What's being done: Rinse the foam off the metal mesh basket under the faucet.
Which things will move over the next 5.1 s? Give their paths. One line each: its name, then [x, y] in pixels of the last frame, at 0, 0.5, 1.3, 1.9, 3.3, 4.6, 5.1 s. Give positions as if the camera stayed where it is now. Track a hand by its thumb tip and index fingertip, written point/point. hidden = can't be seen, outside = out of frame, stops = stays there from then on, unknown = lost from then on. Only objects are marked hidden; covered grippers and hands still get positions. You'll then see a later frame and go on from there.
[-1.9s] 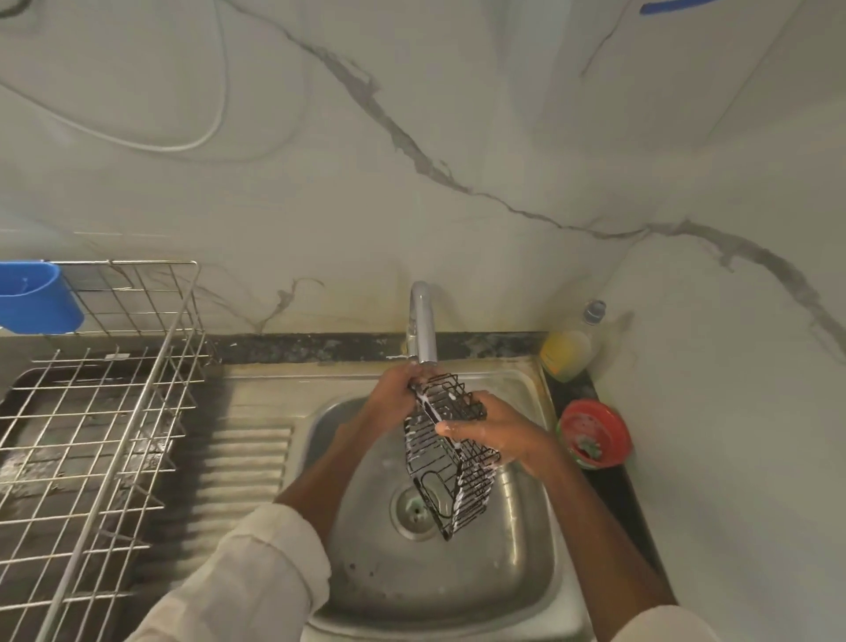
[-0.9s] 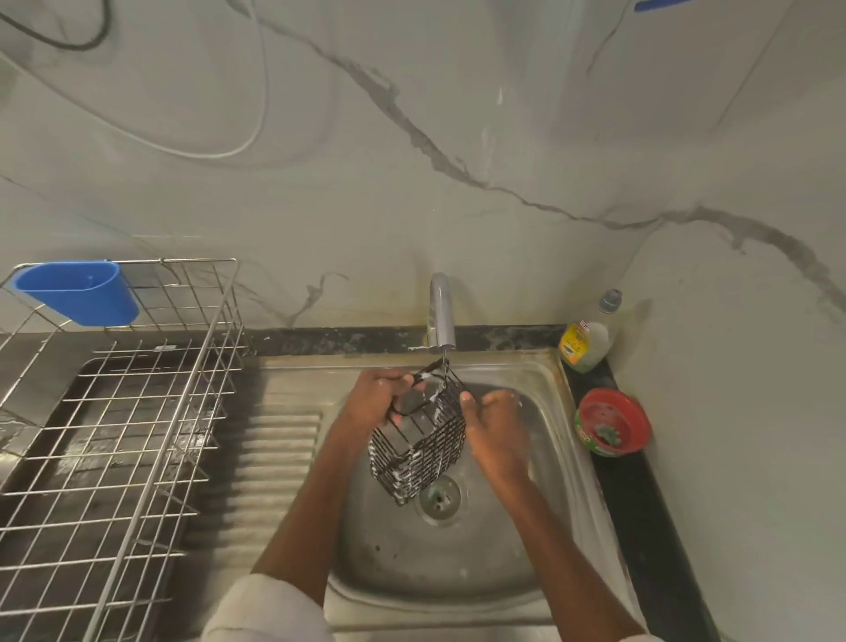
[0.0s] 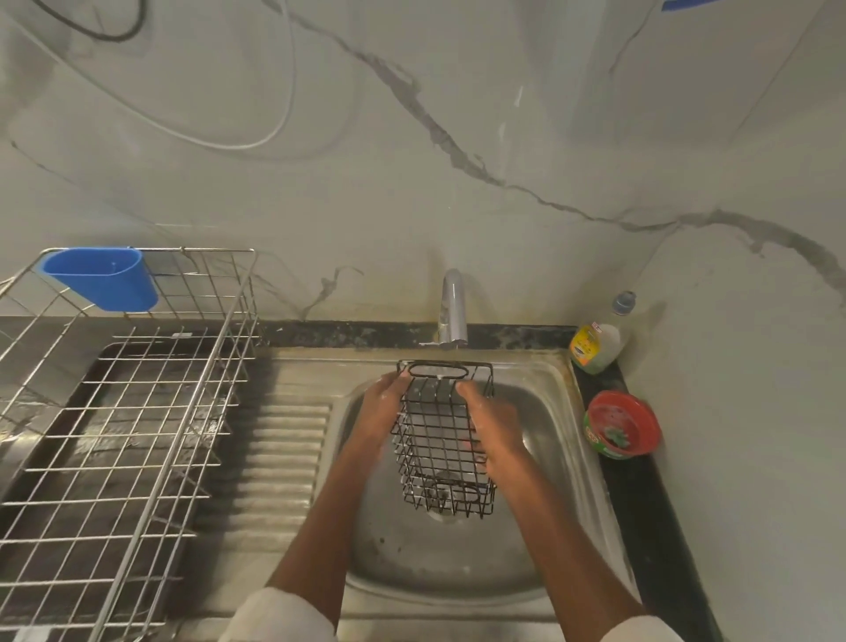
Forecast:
black wire mesh basket: [444, 437] [467, 443] [444, 435] [494, 431] [481, 449] [484, 446] [493, 455]
left hand: [410, 366]/[412, 369] [425, 381]/[432, 385] [391, 388]/[400, 392] [449, 368]/[460, 368] [454, 379]/[457, 369] [445, 379]/[445, 370] [452, 383]/[454, 376]
right hand: [460, 384]/[471, 407] [474, 388]/[488, 406] [452, 377]/[463, 415] [518, 377]/[524, 382] [498, 412]/[495, 416] [512, 395]/[505, 404] [521, 396]/[511, 403]

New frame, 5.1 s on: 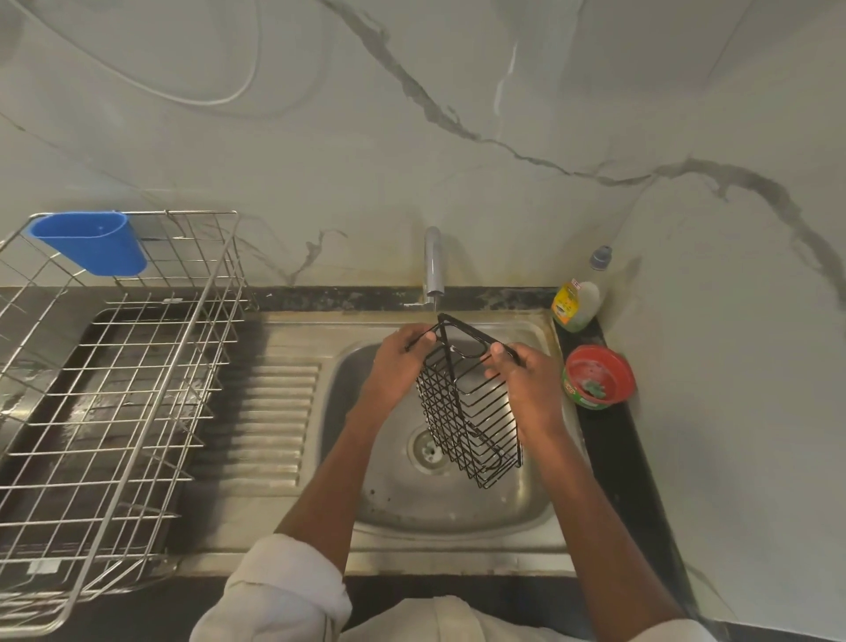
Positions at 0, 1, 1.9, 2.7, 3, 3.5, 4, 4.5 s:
black wire mesh basket: [469, 401] [413, 388] [374, 365] [390, 399] [372, 385] [398, 383] [388, 370] [443, 369]
left hand: [431, 336]/[434, 331] [360, 347]/[357, 353] [348, 390]/[325, 357] [344, 340]/[330, 355] [320, 318]/[306, 339] [341, 311]/[331, 325] [325, 300]/[335, 328] [377, 334]/[394, 355]
right hand: [495, 345]/[486, 351] [491, 388]/[492, 387] [428, 340]/[414, 332] [456, 401]/[440, 395] [440, 388]/[426, 383] [467, 393]/[451, 390] [459, 366]/[452, 370] [507, 360]/[502, 353]

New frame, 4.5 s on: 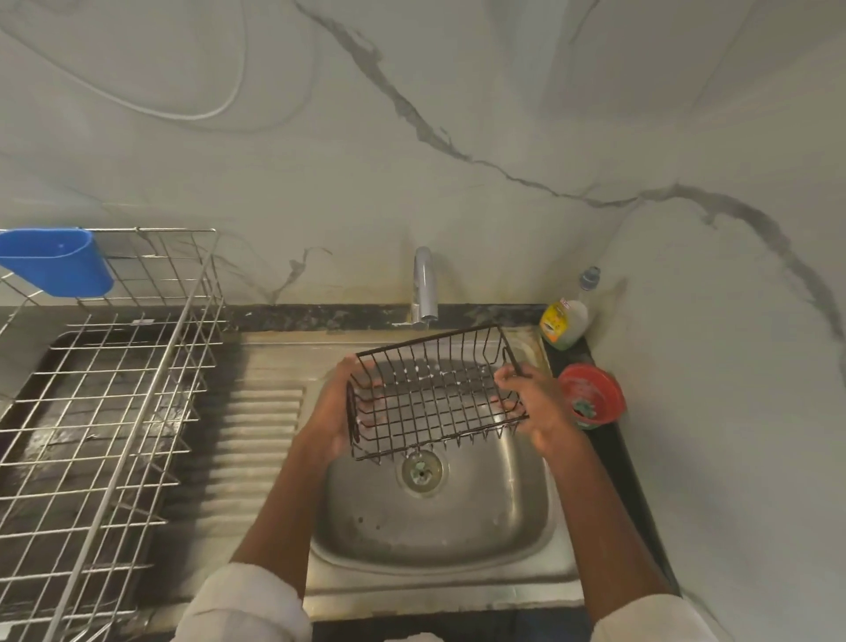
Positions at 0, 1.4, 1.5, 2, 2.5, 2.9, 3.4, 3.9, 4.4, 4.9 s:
black wire mesh basket: [436, 393] [485, 371] [480, 365] [481, 367] [480, 365] [481, 378] [455, 372] [372, 398] [342, 408] [384, 393]
left hand: [367, 358]/[384, 379] [407, 347]/[434, 367] [398, 331]/[431, 356] [396, 330]/[430, 354] [407, 326]/[415, 332] [411, 337]/[420, 329] [378, 354]/[385, 356] [297, 412]/[299, 411] [302, 438]/[292, 460] [319, 408]/[323, 428]
right hand: [501, 383]/[497, 376] [520, 370]/[530, 356] [515, 372]/[525, 360] [522, 380]/[532, 368] [522, 389]/[520, 383] [529, 404]/[527, 391] [520, 387]/[502, 363] [444, 378]/[422, 345] [402, 350]/[393, 341] [446, 344]/[437, 333]

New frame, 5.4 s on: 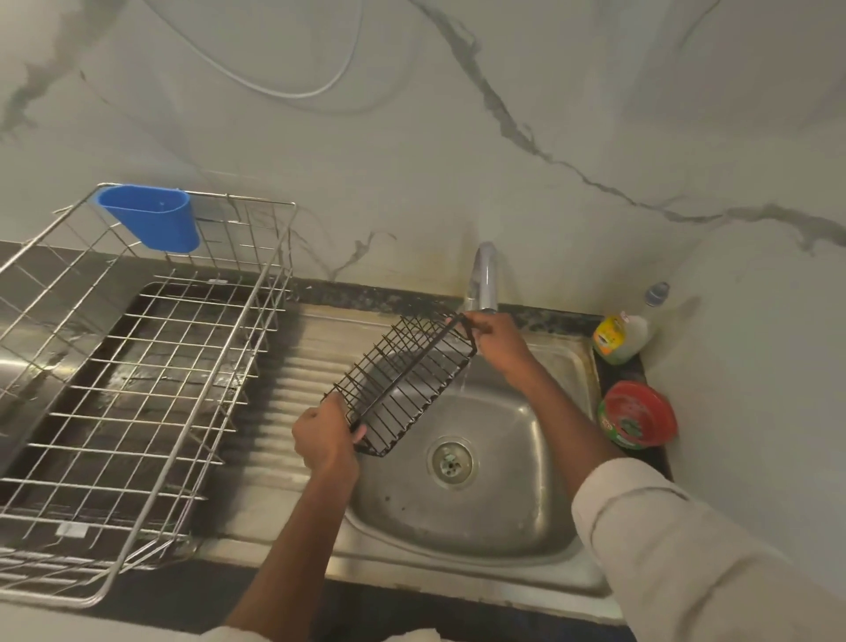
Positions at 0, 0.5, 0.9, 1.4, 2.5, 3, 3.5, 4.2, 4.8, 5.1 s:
black wire mesh basket: [402, 381] [416, 373] [412, 372] [424, 378] [422, 355] [434, 351] [474, 375] [471, 406] [506, 392] [498, 395]
left hand: [340, 407]/[340, 415] [349, 418]/[353, 418] [364, 429]/[369, 419] [377, 423]/[381, 415] [377, 402]/[397, 400] [382, 389]/[416, 394] [409, 382]/[422, 395] [439, 419]/[426, 419] [472, 353]/[477, 348] [456, 365]/[475, 328]
right hand: [476, 332]/[458, 319] [489, 360]/[485, 339] [475, 349]/[459, 338] [483, 351]/[471, 331] [476, 335]/[468, 316] [490, 337]/[482, 319] [530, 361]/[528, 361] [526, 378]/[523, 383] [536, 390]/[552, 390] [536, 399]/[545, 391]

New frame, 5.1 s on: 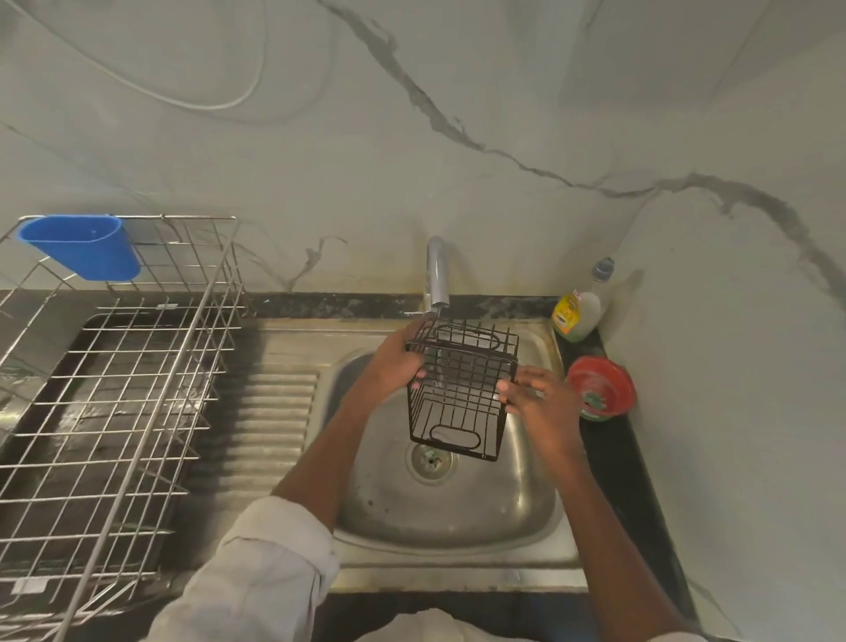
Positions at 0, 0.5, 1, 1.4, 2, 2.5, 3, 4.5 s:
black wire mesh basket: [461, 387] [429, 375] [402, 390] [427, 393] [434, 388] [454, 380] [487, 380] [395, 393]
left hand: [419, 362]/[433, 323] [396, 384]/[384, 335] [383, 408]/[349, 357] [415, 411]/[379, 358] [405, 400]/[389, 352] [419, 354]/[425, 328] [464, 339]/[476, 323] [398, 377]/[358, 349]
right hand: [498, 386]/[505, 376] [469, 360]/[467, 351] [441, 353]/[436, 344] [469, 362]/[464, 357] [478, 372]/[480, 354] [496, 392]/[509, 327] [501, 413]/[526, 365] [430, 354]/[420, 325]

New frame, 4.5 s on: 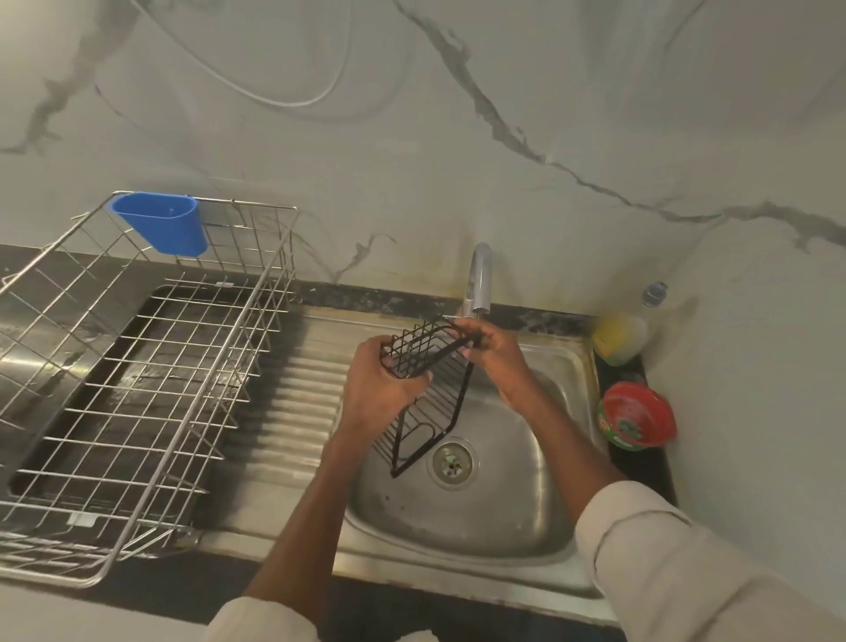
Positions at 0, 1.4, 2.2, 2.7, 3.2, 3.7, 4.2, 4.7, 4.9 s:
black wire mesh basket: [424, 392] [452, 382] [536, 377] [493, 381] [447, 384] [456, 389] [459, 388] [466, 371] [481, 373]
left hand: [430, 376]/[395, 344] [387, 397]/[395, 406] [465, 372]/[475, 373] [468, 390]/[466, 399] [420, 411]/[424, 401] [422, 419]/[426, 396] [419, 411]/[421, 388] [438, 398]/[437, 408] [456, 396]/[457, 397]
right hand: [463, 358]/[456, 328] [525, 422]/[513, 401] [583, 411]/[576, 394] [512, 388]/[496, 368] [473, 373]/[448, 358] [473, 382]/[454, 367] [479, 381]/[461, 368] [512, 327]/[514, 340] [525, 337]/[523, 350]

